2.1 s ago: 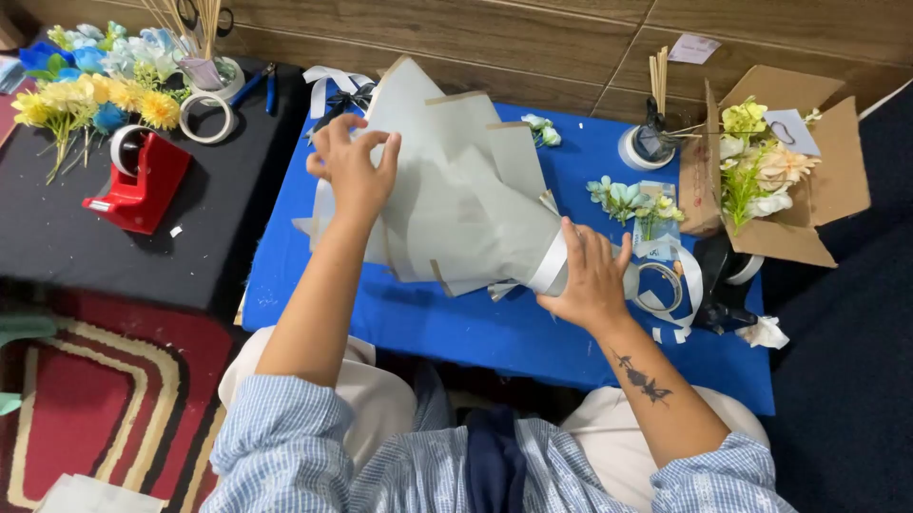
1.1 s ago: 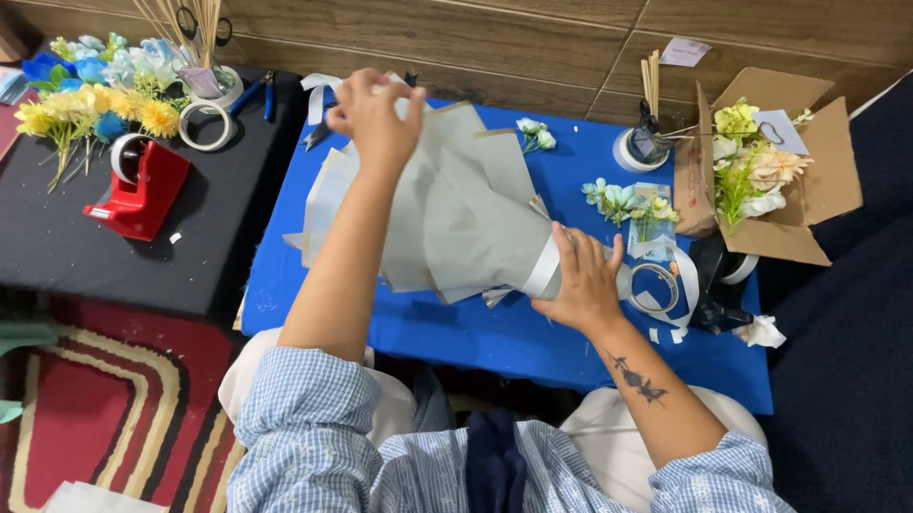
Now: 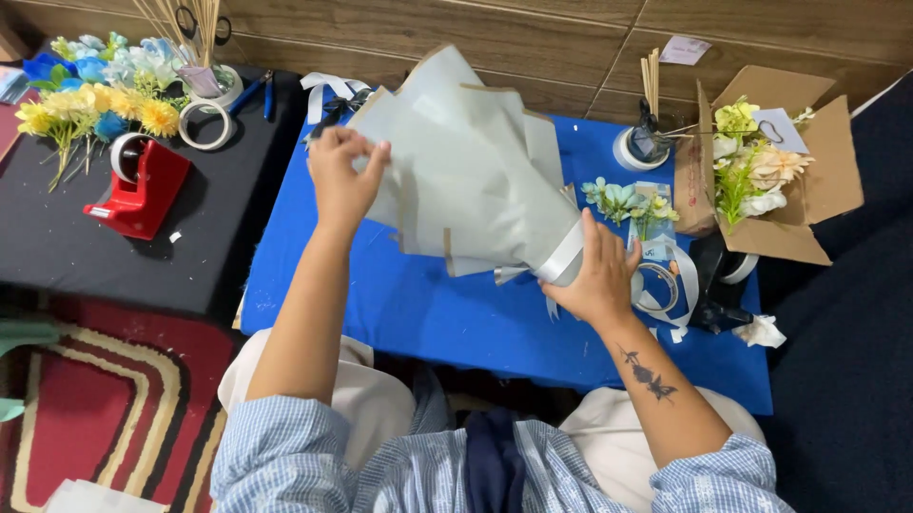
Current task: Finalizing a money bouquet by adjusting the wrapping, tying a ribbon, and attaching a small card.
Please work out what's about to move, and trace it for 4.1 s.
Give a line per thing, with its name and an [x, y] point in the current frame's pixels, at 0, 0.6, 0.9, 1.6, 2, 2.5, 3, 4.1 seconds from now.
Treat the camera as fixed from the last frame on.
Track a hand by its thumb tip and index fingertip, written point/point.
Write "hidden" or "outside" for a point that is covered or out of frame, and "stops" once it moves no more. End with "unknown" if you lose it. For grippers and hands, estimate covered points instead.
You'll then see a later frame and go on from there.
money bouquet with blue flowers in grey wrapping: [478, 182] [474, 179] [478, 176] [476, 177] [481, 176] [476, 175] [474, 174] [459, 190]
left hand: [387, 147]/[377, 163] [432, 228]/[416, 238] [456, 259]/[446, 245] [447, 256]/[445, 248] [383, 208]/[376, 199] [408, 210]/[397, 210] [331, 174]/[317, 164] [355, 152]/[348, 154]
right hand: [545, 283]/[586, 211] [542, 280]/[593, 212] [544, 280]/[595, 211] [542, 282]/[594, 211] [545, 279]/[599, 211] [543, 280]/[593, 211] [546, 271]/[589, 212] [543, 278]/[566, 220]

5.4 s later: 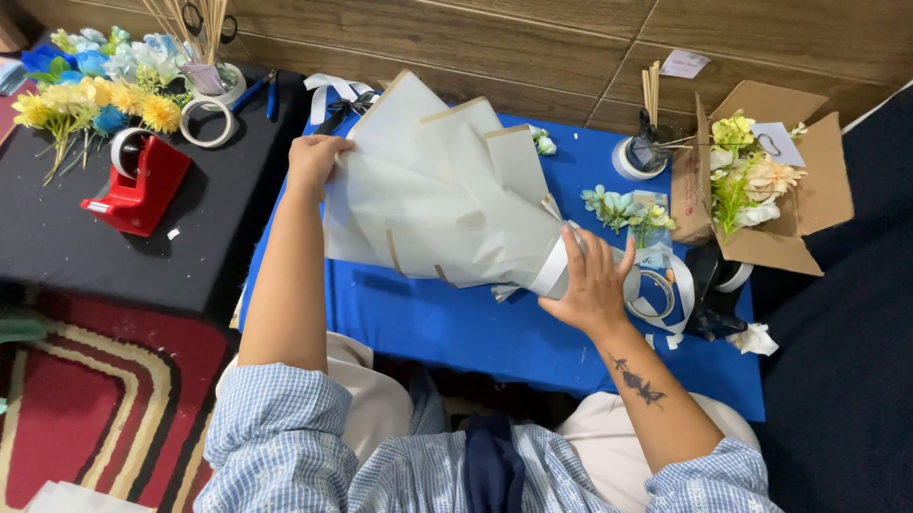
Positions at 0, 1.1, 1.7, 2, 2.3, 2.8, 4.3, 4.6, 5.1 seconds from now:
money bouquet with blue flowers in grey wrapping: [459, 202] [503, 180] [500, 193] [496, 191] [509, 190] [503, 197] [476, 242] stops
left hand: [349, 147]/[346, 149] [403, 243]/[386, 215] [523, 317]/[514, 286] [510, 308]/[494, 265] [479, 304]/[464, 244] [457, 298]/[452, 248] [390, 304]/[391, 213] stops
right hand: [540, 286]/[565, 227] [569, 273]/[563, 277] [541, 288]/[533, 290] [531, 285]/[522, 280] [623, 225]/[616, 220] [601, 245]/[610, 245] [516, 358]/[512, 342] [564, 312]/[550, 288] [577, 343]/[560, 328]

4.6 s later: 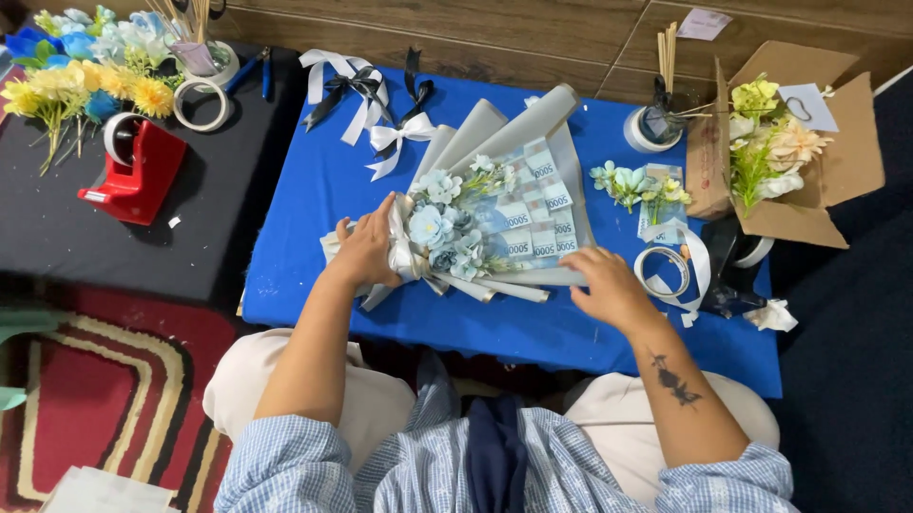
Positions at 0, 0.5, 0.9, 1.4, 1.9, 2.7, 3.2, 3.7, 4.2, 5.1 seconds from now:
right hand: [574, 291]/[559, 267] [588, 322]/[569, 307] [604, 278]/[620, 298] [604, 264]/[612, 262] [633, 265]/[659, 243] [529, 305]/[526, 303] [497, 345]/[493, 293] [473, 328]/[476, 303] [470, 319]/[467, 313] [489, 290]/[492, 302]

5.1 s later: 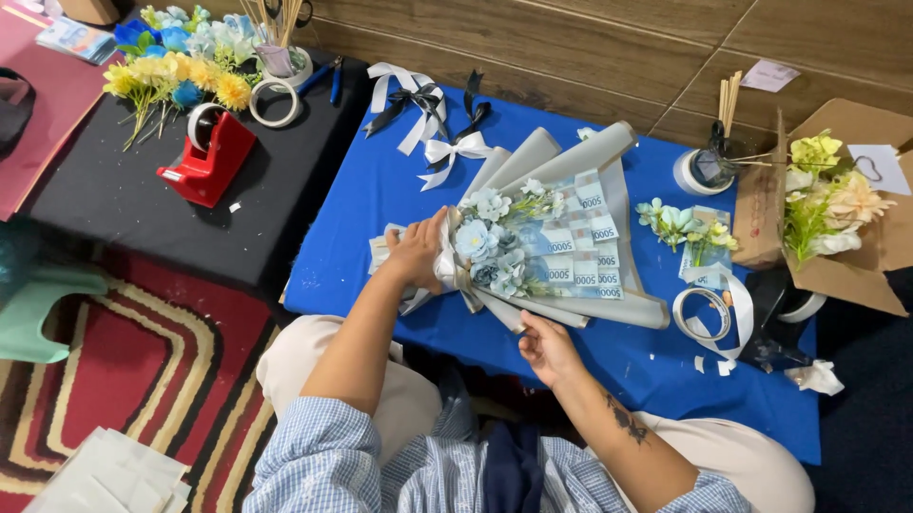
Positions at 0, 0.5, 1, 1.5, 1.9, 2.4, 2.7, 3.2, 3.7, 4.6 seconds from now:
left hand: [436, 294]/[443, 207] [436, 297]/[443, 209] [434, 296]/[442, 210] [436, 296]/[443, 209] [434, 296]/[442, 210] [435, 297]/[442, 212] [434, 297]/[442, 211] [432, 297]/[441, 211] [433, 296]/[438, 208] [437, 279]/[426, 247]
right hand: [522, 312]/[523, 324] [618, 303]/[604, 318] [585, 314]/[584, 313] [566, 329]/[568, 322] [683, 288]/[696, 287] [651, 306]/[678, 301] [654, 304]/[679, 286] [647, 319]/[650, 292] [652, 325]/[658, 292] [674, 321]/[680, 321]

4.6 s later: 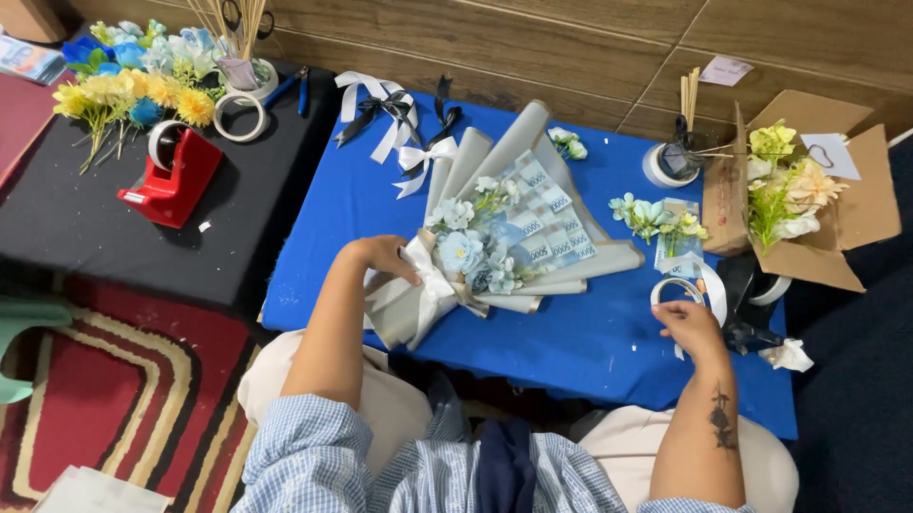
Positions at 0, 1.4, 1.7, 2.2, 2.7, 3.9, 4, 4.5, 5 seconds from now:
money bouquet with blue flowers in grey wrapping: [492, 232] [537, 215] [538, 215] [524, 201] [516, 202] [514, 199] [510, 201] [517, 197] [522, 193]
left hand: [419, 284]/[406, 253] [517, 319]/[498, 274] [516, 320]/[498, 276] [510, 303]/[491, 268] [519, 295]/[500, 261] [521, 287]/[494, 243] [518, 285]/[489, 241] [517, 295]/[492, 246] [501, 280]/[417, 222]
right hand: [652, 310]/[658, 309] [533, 291]/[529, 296] [534, 295]/[529, 298] [541, 320]/[547, 299] [511, 329]/[539, 295] [503, 335]/[525, 299] [502, 334]/[524, 298] [503, 332]/[527, 294] [509, 326]/[529, 296]

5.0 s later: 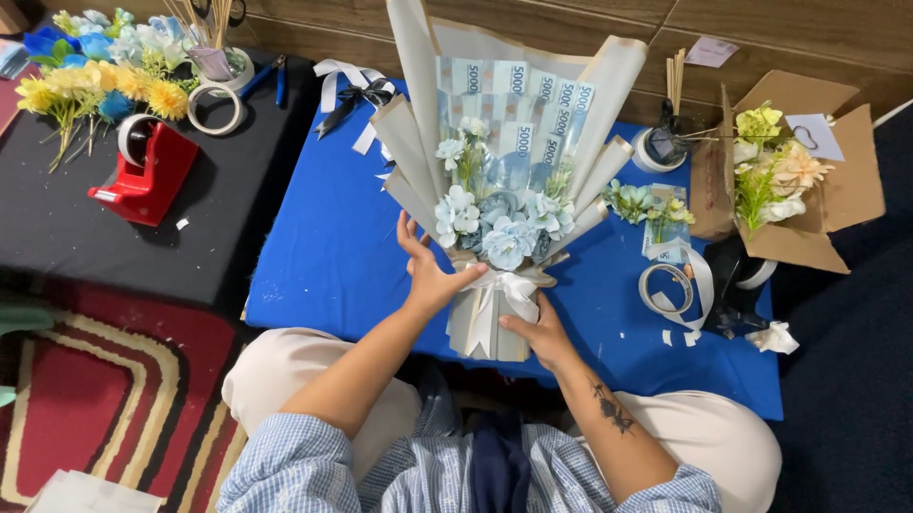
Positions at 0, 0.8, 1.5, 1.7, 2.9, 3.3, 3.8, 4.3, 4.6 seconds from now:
money bouquet with blue flowers in grey wrapping: [505, 182] [500, 183] [516, 178] [523, 176] [513, 176] [509, 176] stops
left hand: [486, 271]/[399, 215] [497, 271]/[407, 231] [492, 267]/[399, 216] [467, 244]/[460, 233] [444, 225]/[449, 212] [449, 219]/[457, 217] [464, 214]/[453, 220] [449, 217]/[457, 198] [456, 216]/[464, 184]
right hand: [496, 317]/[516, 286] [492, 322]/[513, 284] [500, 320]/[522, 284] [502, 316]/[523, 284] [503, 319]/[524, 286] [509, 318]/[526, 288] [524, 312]/[540, 280] stops

